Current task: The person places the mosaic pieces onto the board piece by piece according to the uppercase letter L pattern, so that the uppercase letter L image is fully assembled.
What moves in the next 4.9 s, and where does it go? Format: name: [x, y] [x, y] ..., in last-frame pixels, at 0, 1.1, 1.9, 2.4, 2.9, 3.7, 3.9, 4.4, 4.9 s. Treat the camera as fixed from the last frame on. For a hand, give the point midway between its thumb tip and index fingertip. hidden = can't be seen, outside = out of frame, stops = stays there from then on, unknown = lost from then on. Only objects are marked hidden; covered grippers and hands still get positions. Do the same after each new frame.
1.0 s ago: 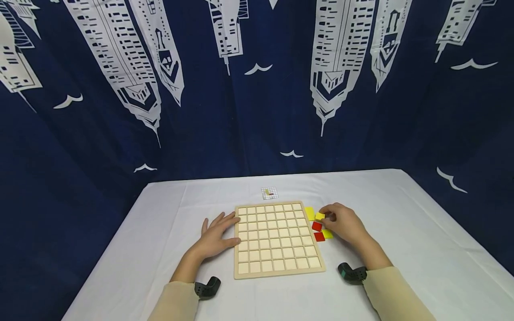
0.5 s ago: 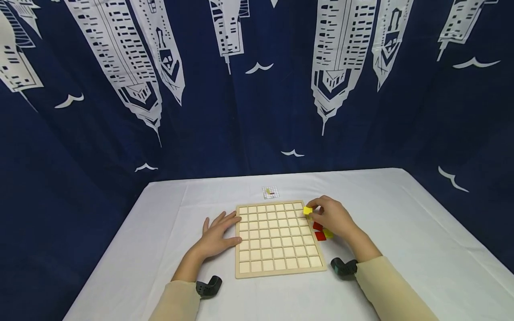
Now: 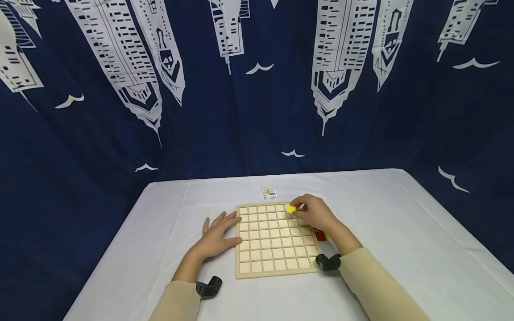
yellow square tile: [291, 210] [267, 216] [262, 217] stops
right hand: [297, 210] [274, 216] [270, 216] [271, 216] [281, 210] [309, 204] [315, 205] [315, 209] [319, 210]

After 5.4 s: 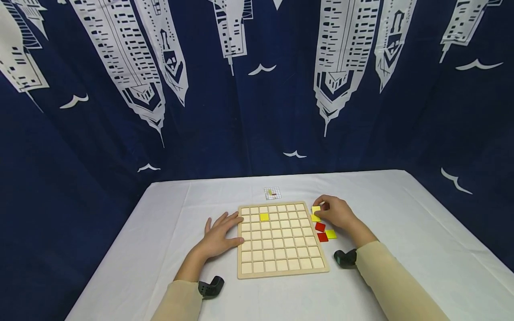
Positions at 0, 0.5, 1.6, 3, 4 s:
yellow square tile: [316, 209] [312, 206] [281, 217] [266, 225] [266, 226]
right hand: [320, 211] [317, 207] [285, 218] [272, 225] [273, 225]

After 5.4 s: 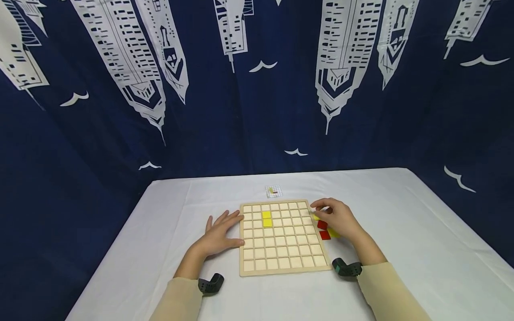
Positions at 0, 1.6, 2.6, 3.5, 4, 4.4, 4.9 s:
yellow square tile: [316, 217] [318, 215] [302, 211] [277, 225] [272, 229] [269, 230] [268, 232]
right hand: [318, 210] [322, 216] [307, 213] [281, 227] [276, 232] stops

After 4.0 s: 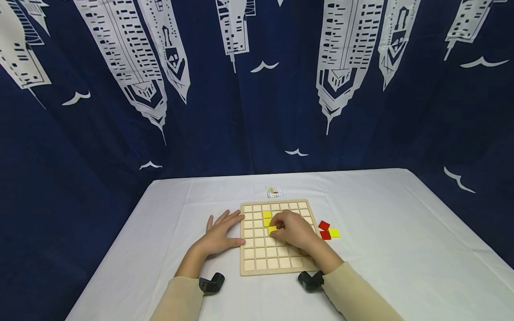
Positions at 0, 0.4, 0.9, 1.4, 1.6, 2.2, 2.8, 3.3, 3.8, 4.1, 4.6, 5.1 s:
right hand: [277, 231] [275, 233] [275, 233] [282, 229] [290, 226] [309, 220] [329, 220] [335, 230] [338, 234] [339, 234] [339, 236] [332, 232]

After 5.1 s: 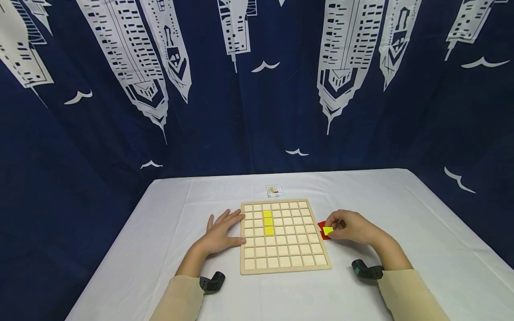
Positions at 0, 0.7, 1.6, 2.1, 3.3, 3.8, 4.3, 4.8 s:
yellow square tile: [328, 230] [303, 228] [275, 238] stops
right hand: [332, 232] [309, 230] [280, 241] [277, 242] [287, 231] [314, 217] [326, 220] [330, 226]

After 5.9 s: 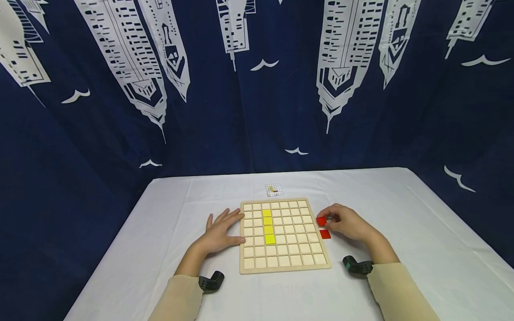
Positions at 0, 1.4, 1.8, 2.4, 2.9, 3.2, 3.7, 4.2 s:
red square tile: [321, 221] [294, 231] [287, 235] [282, 238] stops
right hand: [328, 222] [298, 233] [293, 237] [287, 240] [287, 240] [290, 236] [306, 226] [321, 225]

